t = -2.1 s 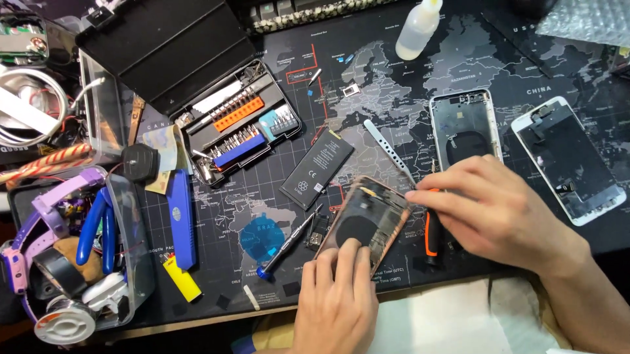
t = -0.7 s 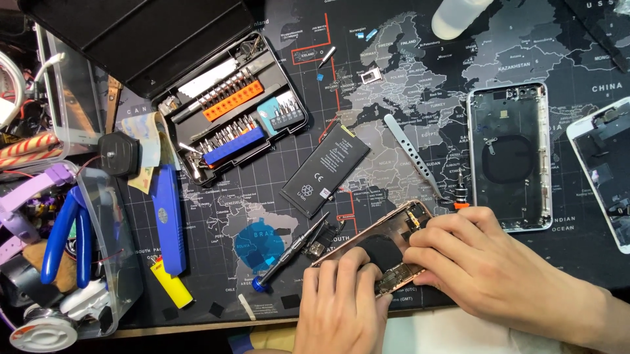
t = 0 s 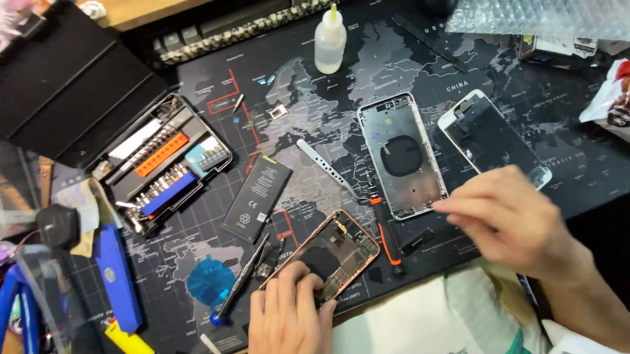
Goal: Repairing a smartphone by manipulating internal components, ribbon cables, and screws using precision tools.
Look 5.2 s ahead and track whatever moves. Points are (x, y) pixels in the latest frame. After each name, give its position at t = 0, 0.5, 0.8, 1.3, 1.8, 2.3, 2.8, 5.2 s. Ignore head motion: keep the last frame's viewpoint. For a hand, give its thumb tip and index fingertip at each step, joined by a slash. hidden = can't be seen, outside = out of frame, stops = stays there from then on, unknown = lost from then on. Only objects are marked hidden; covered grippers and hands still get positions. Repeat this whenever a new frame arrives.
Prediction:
rose-gold phone chassis: (328, 259) (323, 266) (320, 269) (325, 268) (339, 273) (328, 266) (322, 267) (305, 269)
curved metal tweezers: (328, 168) (317, 180) (330, 178) (372, 293) (415, 321) (364, 293) (356, 295) (371, 267)
left hand: (327, 306)/(317, 290) (334, 300)/(323, 293) (323, 300)/(324, 296) (333, 301)/(329, 290) (342, 298)/(328, 284) (331, 296)/(327, 283) (329, 296)/(320, 278) (267, 319)/(282, 314)
right hand: (450, 212)/(439, 206) (326, 194)/(339, 178) (346, 190)/(346, 178) (402, 303)/(389, 303) (424, 336)/(410, 324) (371, 312)/(370, 306) (360, 309)/(360, 305) (339, 283)/(341, 273)

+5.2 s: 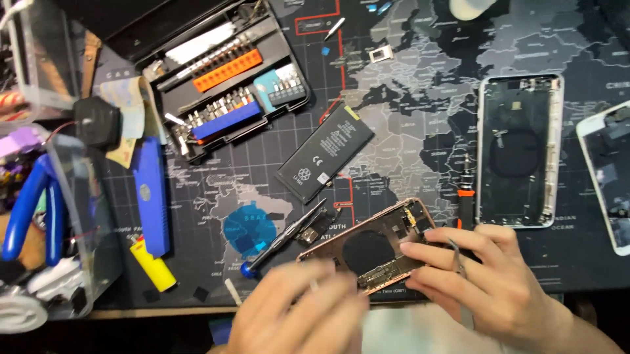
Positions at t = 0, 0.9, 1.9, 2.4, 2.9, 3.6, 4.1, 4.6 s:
curved metal tweezers: (461, 275) (593, 227) (390, 268) (397, 265) (420, 263) (436, 253) (432, 251) (427, 247)
left hand: (355, 312)/(361, 303) (376, 283)/(366, 273) (343, 298)/(325, 266) (365, 285)/(356, 277) (371, 283)/(354, 282) (375, 293)/(361, 283) (377, 293)/(356, 289) (363, 301)/(344, 279)
right hand: (410, 278)/(418, 269) (553, 291)/(505, 261) (405, 296)/(408, 281) (409, 296)/(412, 286) (407, 298)/(416, 285) (413, 295)/(420, 286) stops

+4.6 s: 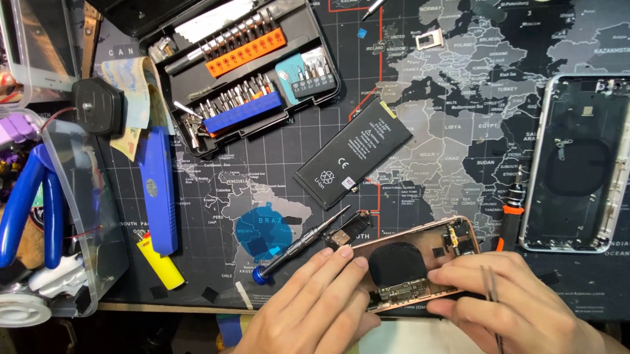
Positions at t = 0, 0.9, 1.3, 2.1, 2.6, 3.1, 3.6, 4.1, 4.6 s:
rose-gold phone chassis: (406, 266) (407, 263) (415, 272) (414, 279) stops
curved metal tweezers: (491, 295) (569, 300) (575, 299) outside stops
orange and black screwdriver: (511, 222) (511, 222) (511, 222) (511, 222) (510, 239) (585, 166) outside outside outside
small silver screwdriver bit: (372, 9) (372, 9) (372, 9) (372, 9) (372, 9) (372, 9) (421, 88) (505, 223) (478, 283)
small silver screwdriver bit: (520, 173) hidden hidden hidden (490, 165) (434, 115) (394, 78) (363, 51) (363, 51)
left hand: (384, 317)/(363, 291) (397, 313)/(368, 290) (396, 318)/(375, 295) outside/(396, 344) (579, 193)/(568, 194) outside outside (489, 220)/(498, 208) (459, 276)/(459, 265)
right hand: (437, 314)/(448, 305) (558, 315)/(517, 307) (579, 340)/(549, 296) (472, 281)/(521, 282) (515, 300)/(546, 303) outside outside outside outside

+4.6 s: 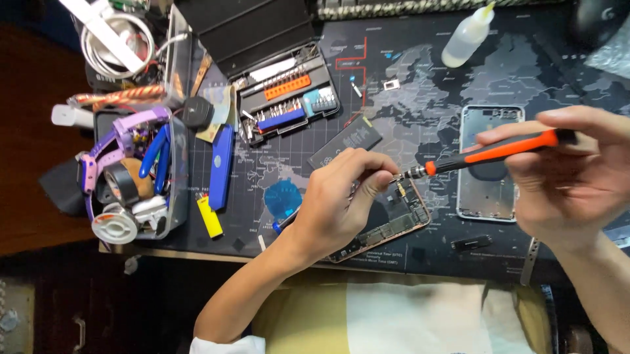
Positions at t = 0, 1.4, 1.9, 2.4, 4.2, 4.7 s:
rose-gold phone chassis: (382, 216) (382, 216) (374, 220) (344, 229) (386, 210) (395, 213)
orange and black screwdriver: (487, 154) (513, 255) outside outside (574, 292) (452, 259)
small silver screwdriver bit: (397, 177) (432, 259) (512, 224) (574, 197) hidden (398, 238)
left hand: (388, 175)/(391, 175) (410, 252)/(410, 222) (344, 256)/(328, 226) (302, 230)/(311, 216) (337, 227)/(349, 204) (381, 268)/(352, 213)
right hand: (512, 155)/(547, 116) (536, 275)/(573, 246) outside outside (606, 306)/(550, 272) (455, 254)/(436, 246)

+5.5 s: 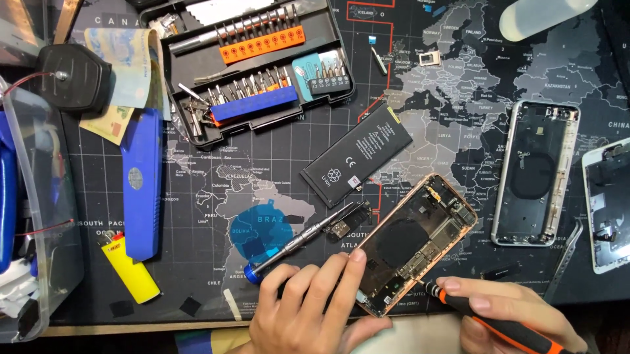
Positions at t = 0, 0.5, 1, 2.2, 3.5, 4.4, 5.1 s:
orange and black screwdriver: (492, 321) (497, 331) (464, 340) (480, 322) (473, 327) (506, 330) outside
small silver screwdriver bit: (419, 281) (424, 283) (422, 288) (421, 285) (414, 286) (433, 301) (560, 244)
left hand: (395, 323)/(359, 255) (395, 324)/(360, 255) (396, 325)/(359, 255) (397, 328)/(359, 255) (394, 326)/(359, 257) (403, 337)/(365, 258) outside/(504, 305)
right hand: (475, 329)/(472, 298) (484, 347)/(456, 301) outside/(449, 327) (471, 335)/(468, 315) (480, 336)/(475, 328) (533, 340)/(518, 325) outside

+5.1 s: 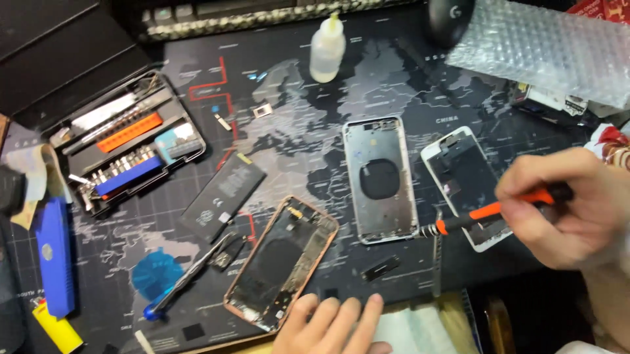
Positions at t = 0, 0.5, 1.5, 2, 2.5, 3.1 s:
orange and black screwdriver: (492, 210) (466, 164) hidden hidden (477, 223) (479, 242)
small silver screwdriver bit: (408, 234) (406, 198) hidden hidden (415, 261) (411, 277)
left hand: (391, 347)/(377, 299) (436, 309)/(442, 299) (405, 315)/(418, 302) (403, 319)/(394, 295) (403, 301)/(396, 257) (406, 297)/(410, 277)
right hand: (505, 195)/(520, 180) (474, 143)/(481, 129) unknown

